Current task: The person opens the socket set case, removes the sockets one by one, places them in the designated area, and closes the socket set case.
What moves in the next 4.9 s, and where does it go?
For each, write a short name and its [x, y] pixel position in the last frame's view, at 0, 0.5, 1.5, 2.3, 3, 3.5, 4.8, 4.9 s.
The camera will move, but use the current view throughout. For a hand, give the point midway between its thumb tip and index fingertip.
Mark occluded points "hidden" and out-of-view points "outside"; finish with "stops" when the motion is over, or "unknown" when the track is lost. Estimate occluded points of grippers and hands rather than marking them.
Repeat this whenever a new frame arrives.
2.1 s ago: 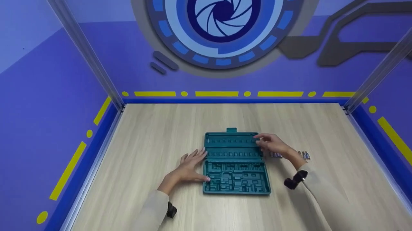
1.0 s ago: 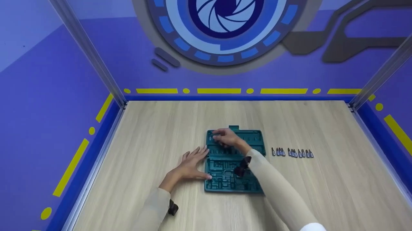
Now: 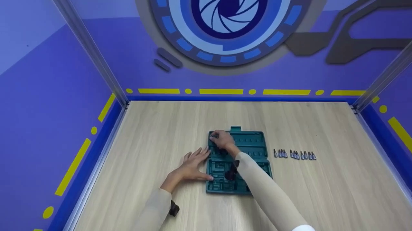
small metal bit socket: [212, 137] [213, 136] [222, 138] [233, 142] [262, 140] [290, 142] [319, 155] [319, 155]
right hand: [213, 139] [214, 137] [225, 137] [235, 142] [264, 140] [293, 143] [320, 156] [319, 156]

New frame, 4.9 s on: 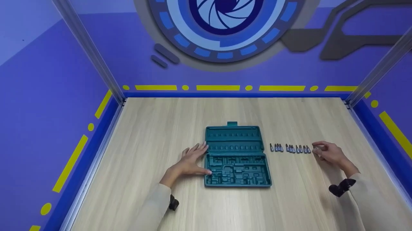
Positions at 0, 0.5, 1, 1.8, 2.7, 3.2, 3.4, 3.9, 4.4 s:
right hand: [314, 150] [313, 151] [313, 151] [314, 149] [269, 145] [264, 143] [265, 145] [262, 139] [265, 131]

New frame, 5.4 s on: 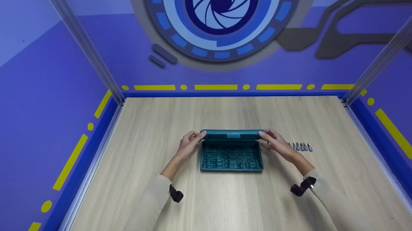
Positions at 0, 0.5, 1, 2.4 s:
left hand: [206, 138] [208, 155] [210, 154] [212, 149]
right hand: [263, 137] [260, 152] [258, 154] [237, 151]

